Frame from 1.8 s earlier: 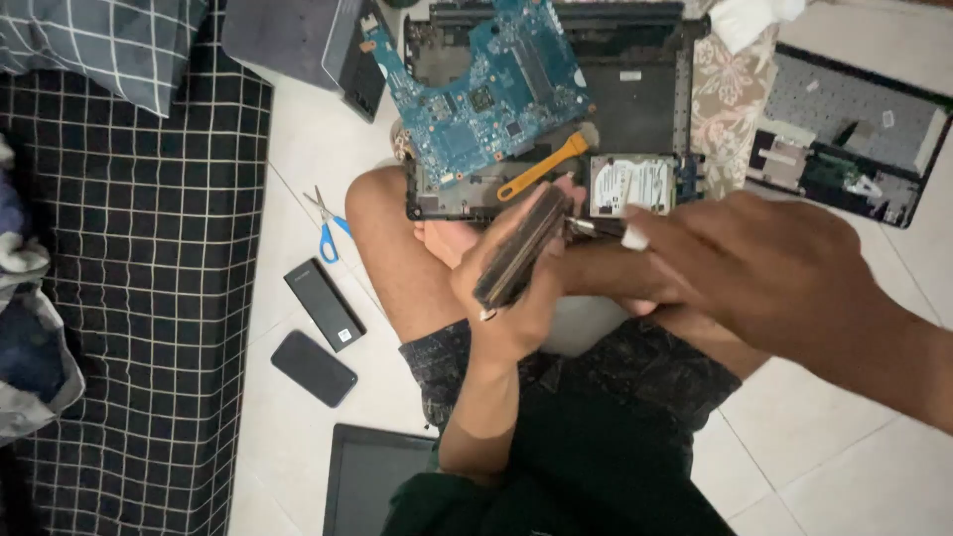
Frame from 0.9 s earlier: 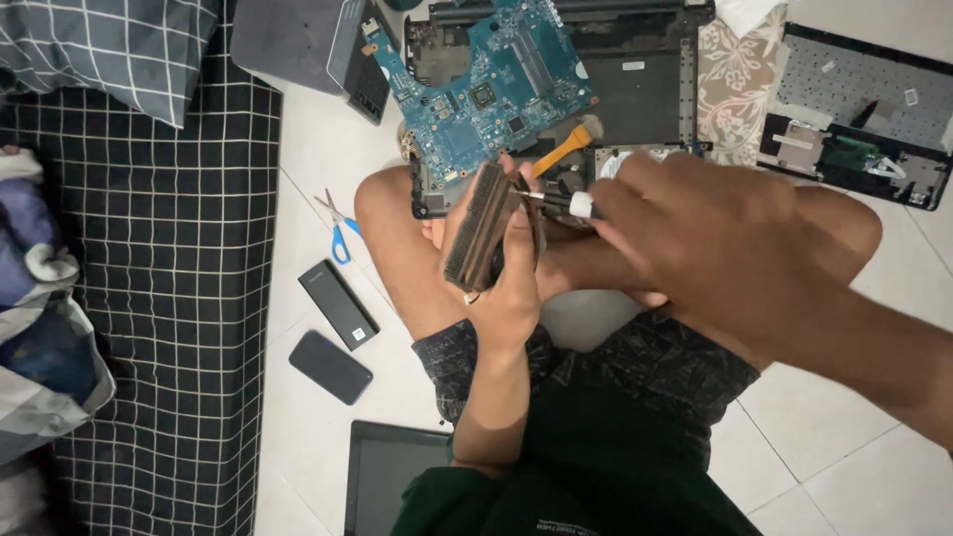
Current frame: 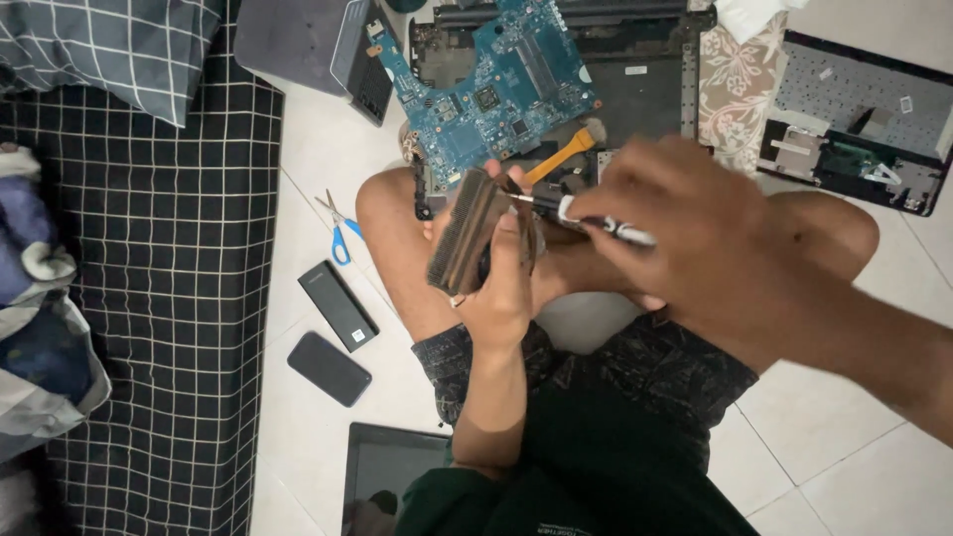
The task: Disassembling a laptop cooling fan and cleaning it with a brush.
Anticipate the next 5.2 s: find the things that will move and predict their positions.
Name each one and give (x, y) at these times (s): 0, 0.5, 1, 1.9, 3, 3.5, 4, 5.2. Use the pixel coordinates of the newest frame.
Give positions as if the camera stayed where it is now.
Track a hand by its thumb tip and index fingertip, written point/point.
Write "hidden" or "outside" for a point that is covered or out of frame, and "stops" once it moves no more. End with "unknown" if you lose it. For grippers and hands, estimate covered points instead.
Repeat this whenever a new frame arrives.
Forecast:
laptop cooling fan with heatsink: (479, 234) (467, 246) (470, 252) (473, 289) (485, 276) (484, 239) (462, 220) (460, 214)
black and white screwdriver: (570, 210) (563, 215) (575, 221) (593, 237) hidden (587, 240) (668, 132) (687, 122)
left hand: (506, 218)/(488, 179) (499, 228)/(473, 197) (500, 232)/(484, 188) (500, 253)/(466, 223) (515, 253)/(482, 210) (515, 228)/(486, 177) (491, 203)/(462, 160) (489, 197)/(466, 160)
right hand: (595, 227)/(583, 212) (556, 247)/(598, 211) (582, 242)/(591, 208) (605, 272)/(604, 217) (638, 298)/(545, 220) (582, 261)/(542, 202) (666, 146)/(640, 104) (680, 130)/(651, 102)

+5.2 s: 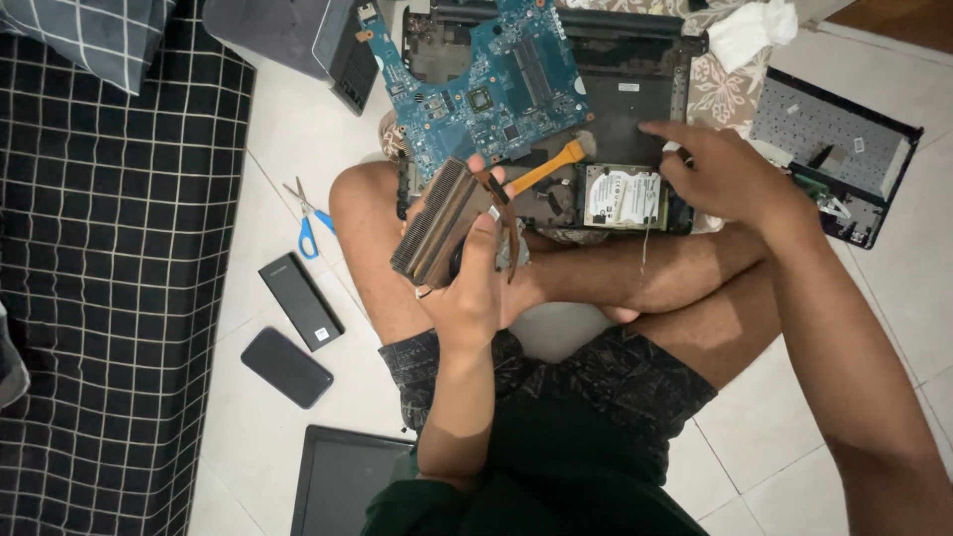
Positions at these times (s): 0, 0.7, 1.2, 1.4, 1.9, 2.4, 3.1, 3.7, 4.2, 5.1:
laptop cooling fan with heatsink: (451, 228) (437, 215) (453, 210) (467, 217) (455, 243) (453, 256) (459, 269) (485, 336) (471, 340) (487, 305)
black and white screwdriver: (673, 149) (682, 160) (688, 154) (639, 222) (602, 292) (596, 301) (600, 304) (592, 290) (591, 287) (596, 267)
left hand: (483, 212)/(461, 171) (461, 207)/(436, 159) (476, 208)/(488, 162) (490, 218)/(498, 162) (508, 262)/(451, 176) (507, 272)/(455, 188) (511, 276)/(463, 202) (503, 326)/(505, 270) (519, 302)/(486, 277) (494, 297)/(489, 235)
right hand: (666, 157)/(639, 126) (678, 163)/(646, 128) (688, 177)/(686, 133) (649, 254)/(626, 198) (620, 325)/(601, 275) (617, 329)/(598, 283) (619, 334)/(603, 286) (613, 278)/(579, 291) (597, 299)/(572, 288) (593, 295)/(609, 247)

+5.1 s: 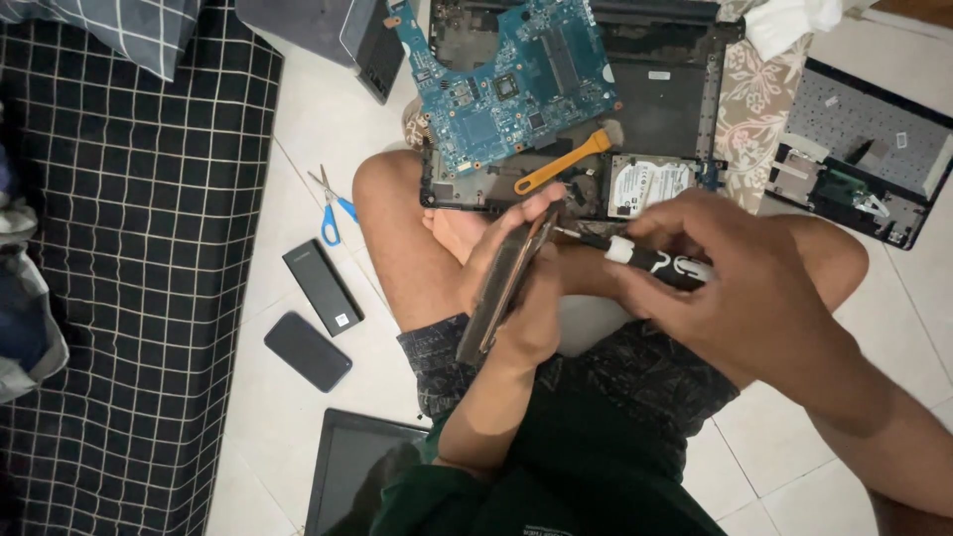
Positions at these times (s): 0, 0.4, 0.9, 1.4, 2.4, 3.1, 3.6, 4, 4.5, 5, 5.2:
laptop cooling fan with heatsink: (509, 283) (507, 299) (513, 299) (503, 302) (502, 298) (510, 276) (495, 223) (502, 212) (468, 215) stops
black and white screwdriver: (621, 250) (621, 256) (621, 254) (620, 255) (617, 257) (602, 251) (592, 248) (627, 219) (662, 190) (690, 166) (699, 154)
left hand: (517, 275)/(513, 212) (513, 299)/(520, 230) (531, 304)/(526, 234) (541, 270)/(516, 232) (502, 293)/(511, 235) (526, 263)/(520, 209) (539, 217)/(501, 168) (544, 203)/(507, 158) (513, 206)/(464, 150) (512, 205)/(466, 159) (511, 204)/(464, 159)
right hand: (617, 279)/(635, 230) (614, 291)/(624, 237) (633, 249)/(633, 297) (627, 276)/(637, 247) (626, 270)/(600, 228) (629, 283)/(573, 218) (590, 259)/(559, 197) (599, 271)/(564, 214) (688, 161)/(663, 122) (699, 165)/(672, 112) (702, 155)/(676, 112)

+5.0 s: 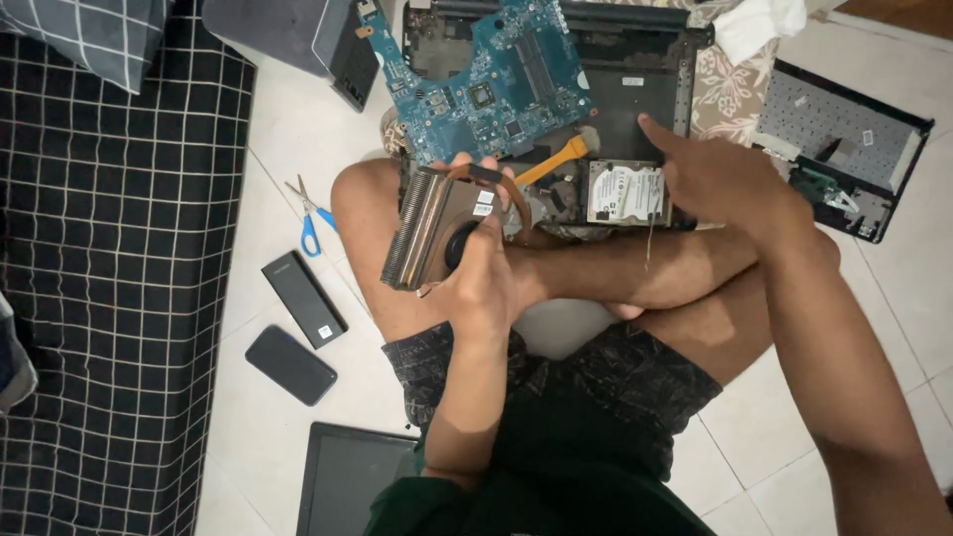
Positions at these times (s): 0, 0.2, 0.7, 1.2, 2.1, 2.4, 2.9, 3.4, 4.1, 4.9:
laptop cooling fan with heatsink: (447, 228) (443, 227) (433, 217) (440, 208) (444, 219) (450, 220) (454, 223) (466, 236) (457, 226) (463, 238)
black and white screwdriver: (663, 170) (671, 158) (692, 146) (577, 269) (535, 309) (539, 312) (544, 310) (548, 293) (542, 295) (553, 299)
left hand: (486, 217)/(438, 171) (485, 216)/(436, 172) (482, 214)/(435, 163) (476, 207)/(436, 150) (477, 250)/(431, 158) (488, 260)/(450, 203) (490, 253)/(465, 196) (460, 224)/(487, 163) (496, 243)/(472, 189) (480, 269)/(451, 182)
right hand: (671, 168)/(643, 116) (673, 159)/(647, 117) (693, 153)/(676, 119) (586, 303)/(569, 245) (550, 333)/(523, 292) (551, 335)/(526, 292) (560, 331)/(529, 292) (559, 295)/(521, 280) (544, 319)/(536, 277) (556, 321)/(601, 317)

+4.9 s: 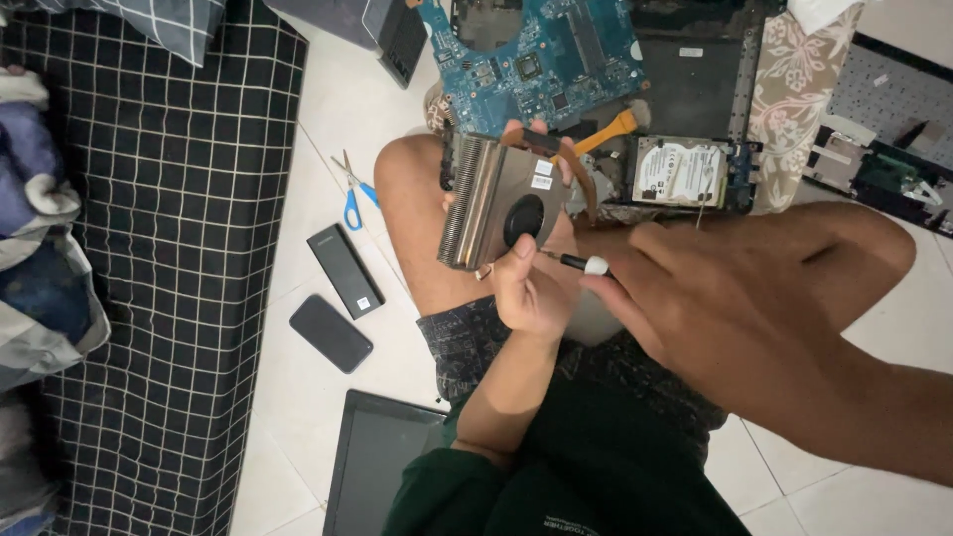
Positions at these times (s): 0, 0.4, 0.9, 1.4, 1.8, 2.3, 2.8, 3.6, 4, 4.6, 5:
laptop cooling fan with heatsink: (506, 201) (494, 200) (518, 190) (492, 194) (487, 196) (476, 202) (476, 195) (477, 201) (471, 201) (481, 195) (486, 184)
black and white screwdriver: (596, 266) (591, 265) (601, 260) (586, 261) (587, 260) (581, 261) (577, 262) (576, 267) (573, 269) (582, 272) (589, 265)
left hand: (522, 231)/(496, 145) (515, 228)/(494, 135) (531, 219)/(508, 173) (511, 220)/(430, 189) (507, 226)/(434, 191) (496, 222)/(436, 182) (505, 214)/(476, 157) (499, 219)/(470, 145) (494, 220)/(471, 143) (511, 225)/(529, 234) (518, 218)/(489, 180)
right hand: (598, 289)/(645, 288) (595, 294)/(621, 255) (621, 285)/(649, 273) (640, 260)/(636, 271) (586, 297)/(607, 247) (615, 289)/(587, 239) (605, 299)/(574, 253) (606, 296)/(582, 252) (604, 296)/(572, 250) (626, 287)/(526, 259) (611, 284)/(527, 249)

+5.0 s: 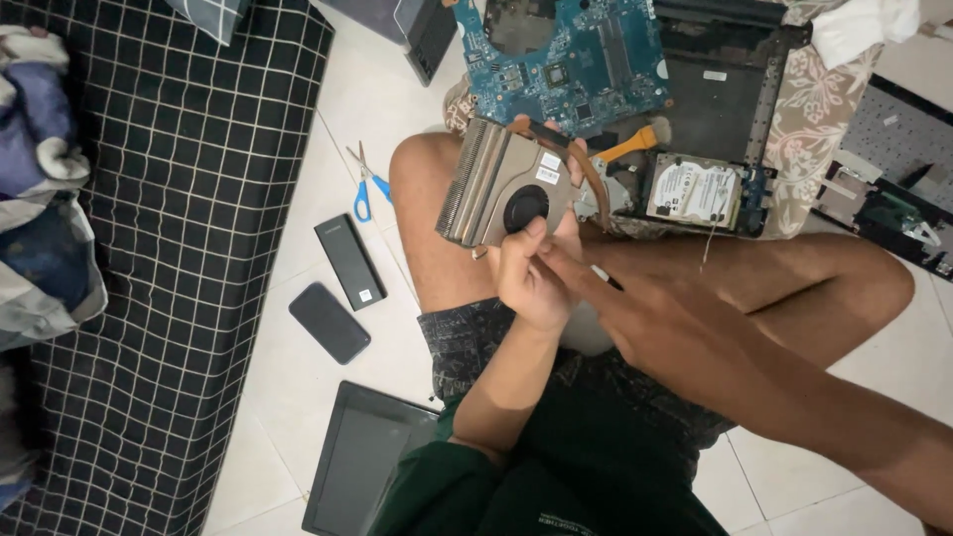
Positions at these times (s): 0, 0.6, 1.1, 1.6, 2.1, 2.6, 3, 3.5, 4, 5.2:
laptop cooling fan with heatsink: (508, 188) (519, 185) (502, 178) (500, 181) (502, 183) (515, 177) (508, 170) (492, 164) (497, 165) (505, 166)
black and white screwdriver: (603, 275) (596, 273) (589, 270) (592, 279) (593, 276) (600, 262) (605, 258) (758, 141) (739, 142) (747, 163)
left hand: (536, 223)/(512, 184) (548, 212)/(528, 154) (532, 212)/(513, 161) (536, 216)/(546, 169) (537, 218)/(527, 167) (542, 215)/(530, 194) (526, 210)/(504, 176) (510, 198)/(466, 146) (516, 201)/(470, 143) (524, 199)/(481, 136)
right hand: (622, 296)/(544, 255) (606, 306)/(549, 250) (584, 293)/(542, 228) (586, 298)/(541, 241) (586, 291)/(539, 237) (596, 273)/(546, 225) (605, 264)/(552, 215) (751, 147)/(725, 108) (736, 147)/(711, 112) (743, 165)/(728, 121)

